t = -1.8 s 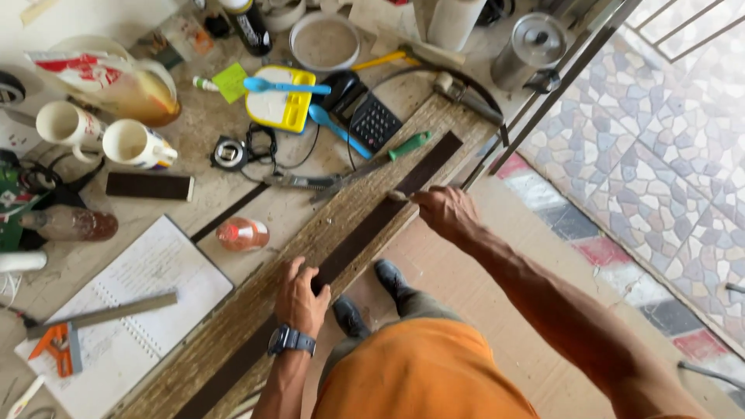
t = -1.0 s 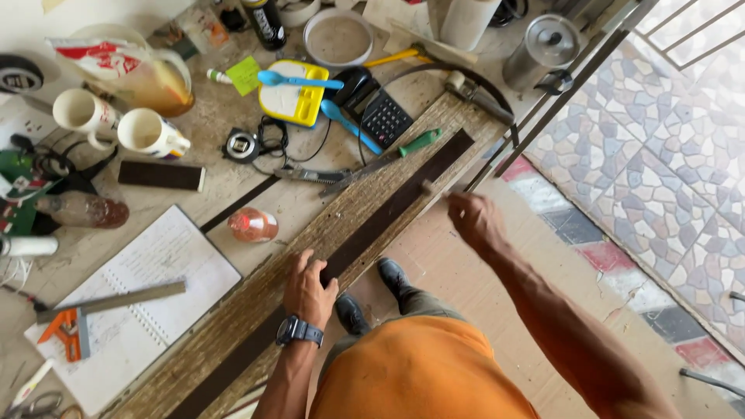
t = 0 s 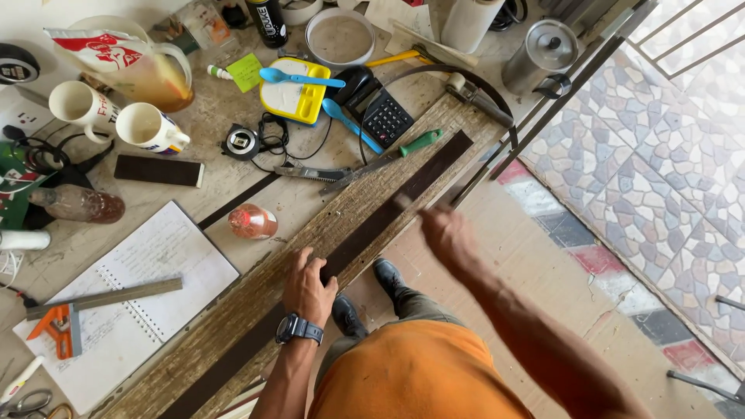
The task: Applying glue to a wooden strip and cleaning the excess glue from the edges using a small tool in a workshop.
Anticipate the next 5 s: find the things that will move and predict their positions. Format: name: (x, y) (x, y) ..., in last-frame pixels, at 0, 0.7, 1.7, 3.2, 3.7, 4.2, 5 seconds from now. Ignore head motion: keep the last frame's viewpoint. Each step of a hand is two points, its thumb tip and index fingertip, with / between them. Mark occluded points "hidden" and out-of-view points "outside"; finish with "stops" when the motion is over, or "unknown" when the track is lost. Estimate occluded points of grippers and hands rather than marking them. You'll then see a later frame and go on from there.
small wooden-handled brush tool: (410, 206) (453, 172) (476, 149) (455, 163) (412, 207) (469, 159) (403, 215)
right hand: (421, 227)/(417, 221) (459, 193)/(452, 196) (498, 160)/(485, 160) (474, 175)/(461, 179) (431, 214)/(427, 216) (482, 179)/(474, 176) (423, 226)/(417, 224)

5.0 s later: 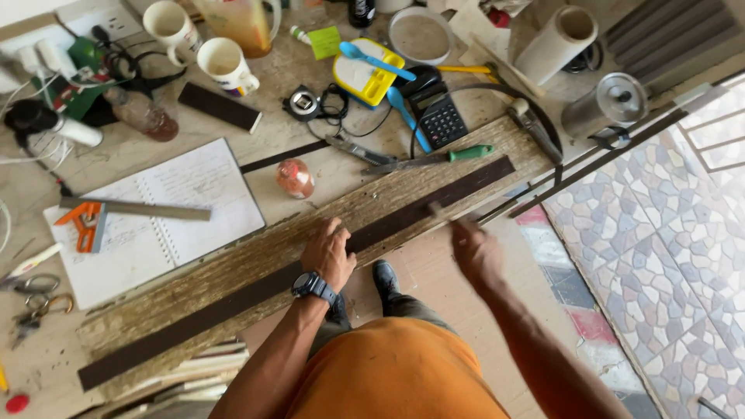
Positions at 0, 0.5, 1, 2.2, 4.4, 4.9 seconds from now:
small wooden-handled brush tool: (440, 214) (369, 242) (497, 213) (523, 114) hidden hidden
left hand: (351, 253)/(346, 238) (351, 255)/(346, 235) (348, 256)/(344, 234) (341, 370)/(345, 371) unknown
right hand: (457, 230)/(451, 226) (423, 243)/(420, 234) (500, 238)/(504, 222) (530, 136)/(537, 145) unknown

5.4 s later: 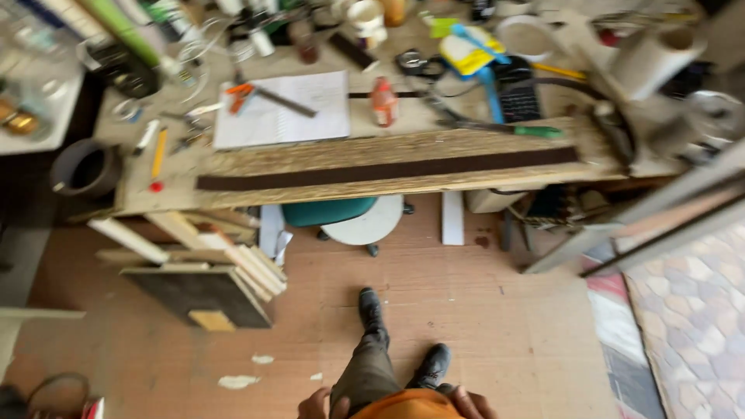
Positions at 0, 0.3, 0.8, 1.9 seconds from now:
left hand: (339, 393)/(327, 389) (306, 339)/(306, 334) (246, 289)/(258, 294) (183, 202)/(167, 183)
right hand: (454, 388)/(447, 392) (410, 313)/(405, 340) (381, 245)/(382, 258) (352, 174)/(349, 182)

